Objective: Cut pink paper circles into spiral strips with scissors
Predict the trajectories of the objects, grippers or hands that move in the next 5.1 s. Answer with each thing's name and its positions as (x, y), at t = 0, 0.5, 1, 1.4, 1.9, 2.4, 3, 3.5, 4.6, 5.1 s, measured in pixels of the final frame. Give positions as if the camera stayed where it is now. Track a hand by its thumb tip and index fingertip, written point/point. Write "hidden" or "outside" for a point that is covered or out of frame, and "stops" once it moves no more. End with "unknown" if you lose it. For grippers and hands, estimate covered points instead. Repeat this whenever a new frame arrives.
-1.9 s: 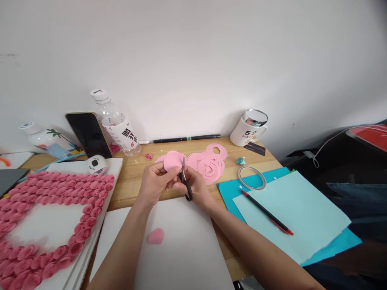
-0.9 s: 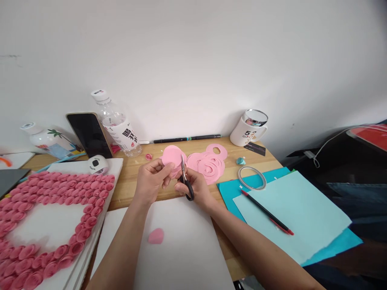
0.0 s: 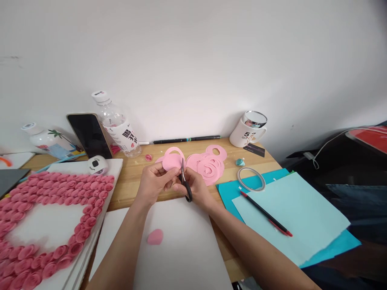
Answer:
left hand: (179, 169)/(174, 177) (177, 167)/(170, 177) (173, 165)/(166, 174) (176, 165)/(173, 174) (179, 169)/(173, 180) (178, 169)/(172, 179) (174, 167)/(170, 177) (173, 166)/(169, 179) (173, 166)/(166, 180) (171, 164)/(168, 176)

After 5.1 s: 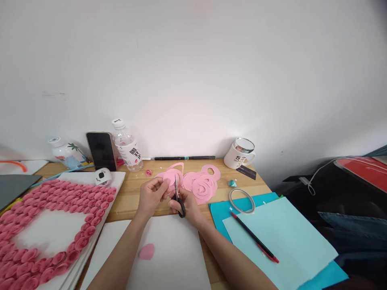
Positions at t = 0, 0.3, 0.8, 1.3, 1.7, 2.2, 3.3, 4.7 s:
left hand: (170, 181)/(167, 191) (173, 184)/(167, 193) (174, 184)/(170, 192) (170, 182)/(166, 191) (170, 181)/(167, 187) (176, 186)/(169, 197) (172, 183)/(168, 194) (174, 183)/(170, 194)

